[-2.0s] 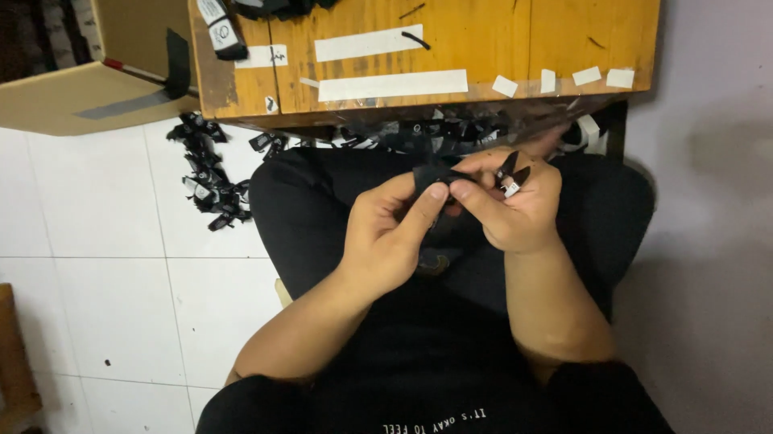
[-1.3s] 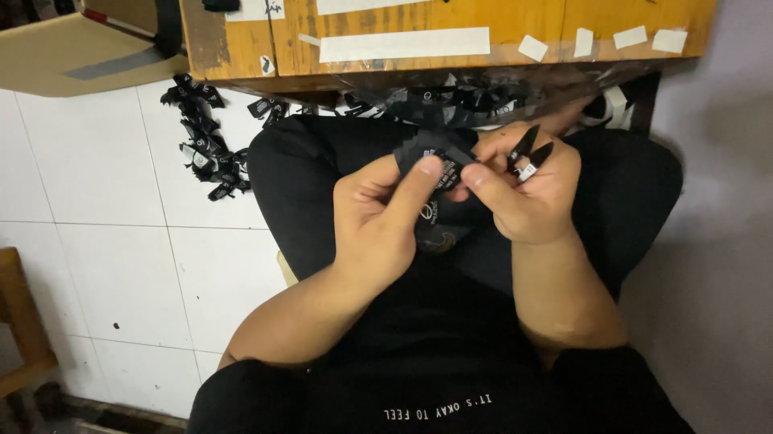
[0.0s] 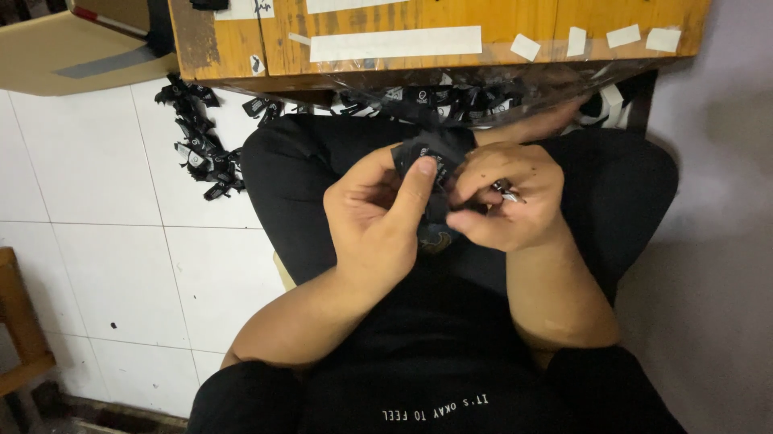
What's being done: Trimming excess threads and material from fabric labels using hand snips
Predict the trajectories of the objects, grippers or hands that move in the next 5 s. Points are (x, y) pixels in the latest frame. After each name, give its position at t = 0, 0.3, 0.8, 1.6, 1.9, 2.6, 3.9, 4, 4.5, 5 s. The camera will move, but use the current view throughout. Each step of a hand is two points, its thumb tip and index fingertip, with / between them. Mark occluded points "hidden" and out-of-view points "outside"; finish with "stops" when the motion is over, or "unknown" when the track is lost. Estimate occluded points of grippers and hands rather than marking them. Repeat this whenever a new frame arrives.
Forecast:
black thread snips: (504, 190) (516, 153) (493, 157) (491, 160) (494, 153) (491, 158) (491, 161) (491, 160) (490, 159) (491, 165)
black printed fabric label bundle: (430, 166) (430, 165) (427, 162) (432, 165) (431, 164) (440, 170) (437, 173) (437, 172) (437, 181) (445, 193)
left hand: (430, 159)/(436, 151) (429, 168)/(424, 152) (424, 169)/(416, 142) (432, 174)/(423, 144) (429, 175)/(420, 145) (437, 176)/(438, 156) (436, 177)/(436, 159) (435, 175)/(437, 161) (432, 176)/(438, 168) (446, 185)/(449, 180)
right hand: (438, 219)/(459, 196) (556, 145)/(468, 129) (475, 168)/(474, 146) (467, 171)/(470, 149) (477, 158)/(479, 142) (469, 169)/(474, 143) (464, 172)/(473, 148) (466, 170)/(478, 152) (472, 169)/(474, 149) (468, 177)/(470, 152)

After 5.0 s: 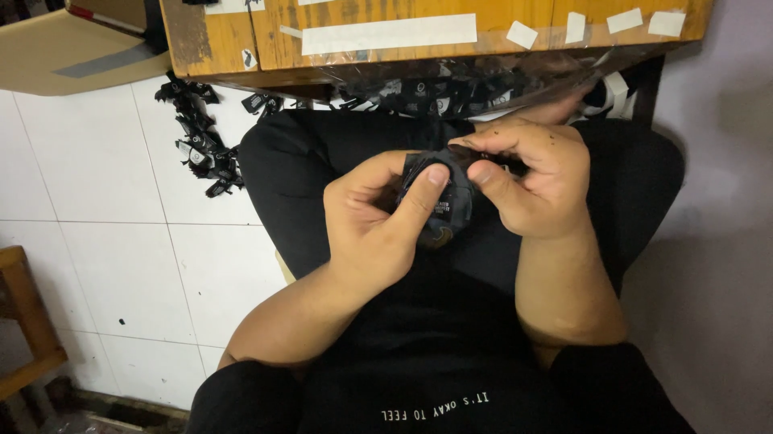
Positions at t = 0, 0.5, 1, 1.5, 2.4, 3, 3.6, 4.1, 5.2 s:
black thread snips: (487, 158) (486, 159) (486, 159) (487, 160) (501, 159) (495, 170) (492, 172) (489, 172) (482, 175)
black printed fabric label bundle: (438, 187) (440, 188) (439, 188) (438, 189) (447, 200) (451, 200) (452, 203) stops
left hand: (439, 179)/(443, 174) (443, 181)/(447, 176) (443, 181)/(447, 176) (441, 180)/(445, 175) (451, 195)/(455, 175) (452, 201)/(422, 176) (458, 204)/(433, 182) (461, 208)/(435, 183) (450, 199)/(448, 202)
right hand: (464, 171)/(466, 144) (464, 169)/(466, 146) (462, 171)/(465, 148) (462, 169)/(472, 151) (488, 175)/(480, 144) (481, 185)/(479, 155) (475, 189)/(471, 163) (469, 182)/(470, 166) (468, 187)/(462, 166)

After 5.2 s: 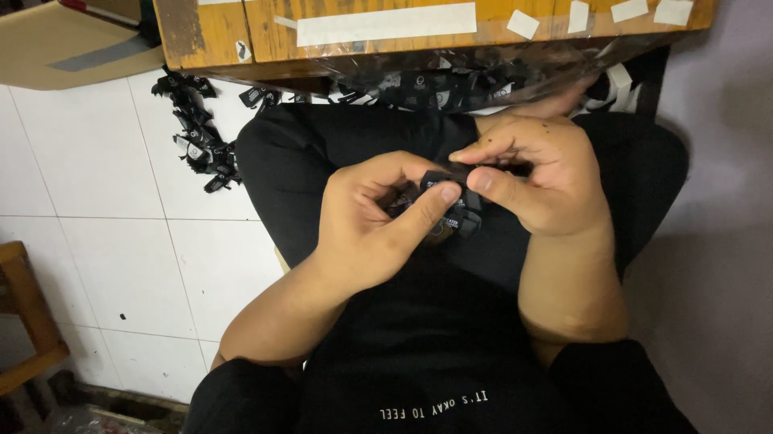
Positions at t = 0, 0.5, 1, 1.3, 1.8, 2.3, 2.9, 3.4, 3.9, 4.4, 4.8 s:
black thread snips: (483, 170) (483, 169) (493, 158) (508, 154) (511, 157) (515, 158) (514, 164) (503, 161) (508, 158) (535, 118) (702, 34)
black printed fabric label bundle: (448, 203) (452, 204) (452, 200) (443, 181) (440, 184) (445, 172) (440, 165) (454, 162) (454, 176) (445, 136) (392, 102)
left hand: (450, 195)/(448, 198) (453, 195)/(450, 199) (452, 195)/(453, 195) (457, 195)/(447, 177) (458, 200)/(441, 163) (431, 174)/(434, 161) (421, 152)/(430, 150) (432, 151)/(442, 149) (430, 160)/(448, 160) (432, 154)/(431, 136) (395, 116)/(389, 87)
right hand: (469, 182)/(463, 161) (464, 181)/(461, 160) (476, 172)/(475, 148) (467, 168)/(478, 160) (468, 173)/(473, 167) (465, 173)/(479, 163) (459, 174)/(468, 168) (435, 184)/(452, 128) (442, 188)/(461, 141) (474, 124)/(495, 106) (670, 34)/(648, 41)

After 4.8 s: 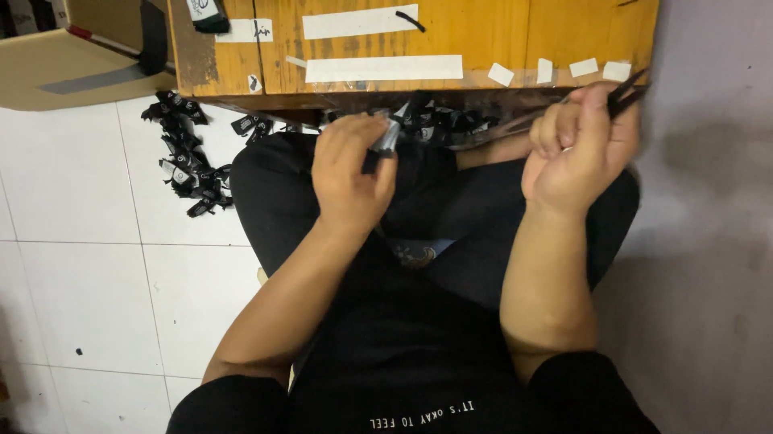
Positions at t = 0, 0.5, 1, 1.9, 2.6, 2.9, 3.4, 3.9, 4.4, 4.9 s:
black thread snips: (621, 96) (602, 101) (596, 97) (591, 90) (585, 100) (578, 114) (563, 112) (548, 112) (520, 167) (515, 173)
black printed fabric label bundle: (386, 136) (416, 131) (413, 128) hidden hidden hidden hidden hidden hidden hidden
black fabric label bundle with white tag: hidden hidden hidden hidden hidden hidden outside outside (471, 155) (466, 171)
thin black fabric scrap: (411, 19) (411, 19) (411, 19) (420, 6) hidden hidden hidden hidden hidden hidden
left hand: (388, 148)/(385, 124) (413, 127)/(425, 113) (418, 126)/(414, 118) (423, 51)/outside (416, 26)/(415, 20) outside outside (387, 40)/outside (473, 202)/(443, 123) (464, 195)/(457, 143)
right hand: (599, 95)/(584, 100) (581, 93)/(561, 106) (575, 90)/(555, 100) (563, 90)/(558, 92) (561, 102)/(555, 103) (556, 114)/(551, 115) (541, 110)/(538, 113) (527, 116)/(522, 115) (472, 172)/(486, 176) (459, 177)/(479, 159)

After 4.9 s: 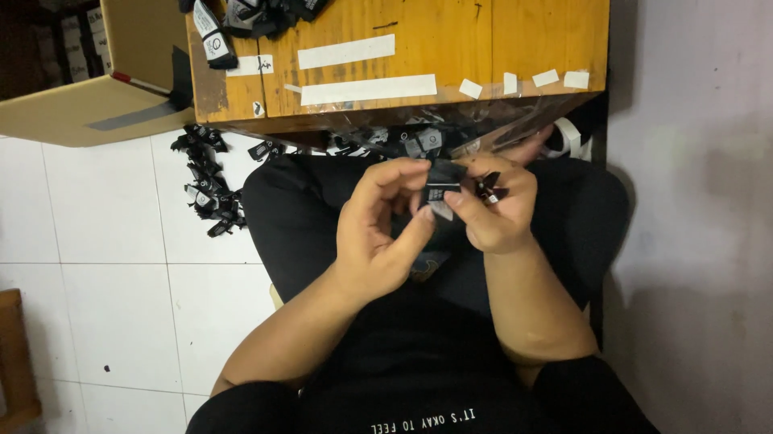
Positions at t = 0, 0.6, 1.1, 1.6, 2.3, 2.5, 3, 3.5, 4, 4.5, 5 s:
black thread snips: (489, 189) (503, 191) (509, 195) (496, 206) (494, 199) (486, 185) (479, 179) (472, 177) (477, 182) (470, 191) (467, 200)
black fabric label bundle with white tag: (442, 188) (436, 191) (427, 187) (430, 179) (427, 189) (428, 191) (424, 178) (420, 182) (420, 181) (415, 184) (410, 193)
left hand: (438, 209)/(427, 163) (427, 202)/(430, 204) (415, 199)/(420, 198) (421, 195)/(424, 198) (418, 195)/(405, 192) (418, 195)/(413, 185) (416, 187)/(412, 187) (417, 185)/(413, 170) (411, 187)/(411, 175) (412, 181)/(410, 166) (407, 185)/(411, 178)
right hand: (439, 194)/(456, 178) (461, 189)/(469, 162) (485, 202)/(493, 167) (439, 196)/(451, 188) (436, 203)/(444, 193) (441, 193)/(446, 175) (439, 178)/(442, 171) (431, 179)/(438, 176) (430, 181)/(445, 155) (425, 186)/(430, 177) (419, 187)/(423, 180)

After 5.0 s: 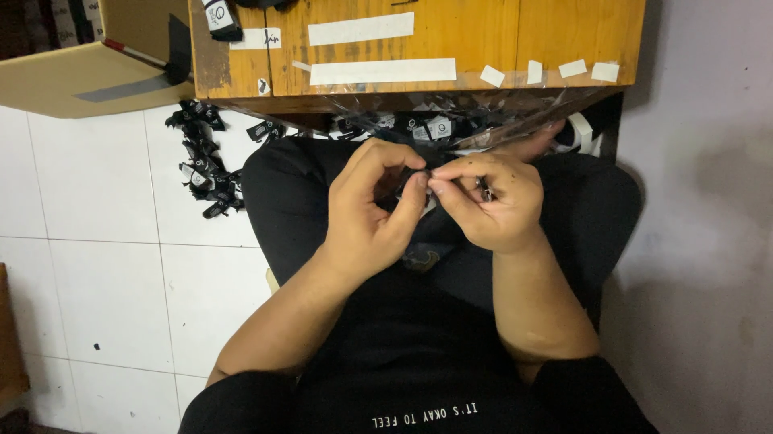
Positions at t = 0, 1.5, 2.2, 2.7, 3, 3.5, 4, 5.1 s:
black thread snips: (484, 189) (473, 189) (466, 196) (465, 197) (464, 198) (470, 197) (465, 204) (463, 205)
black fabric label bundle with white tag: (424, 181) (428, 201) (423, 209) (423, 209) (422, 209) (425, 211) (425, 220) (424, 221)
left hand: (422, 172)/(426, 165) (422, 192)/(440, 212) (420, 197)/(444, 210) (421, 199)/(444, 211) (417, 198)/(441, 210) (417, 198)/(438, 218) (424, 211)/(439, 235) (424, 208)/(438, 232)
right hand: (433, 174)/(438, 167) (447, 206)/(444, 173) (437, 209)/(441, 180) (434, 208)/(439, 184) (435, 205)/(438, 187) (444, 206)/(443, 183) (440, 221)/(439, 192) (437, 217)/(441, 188)

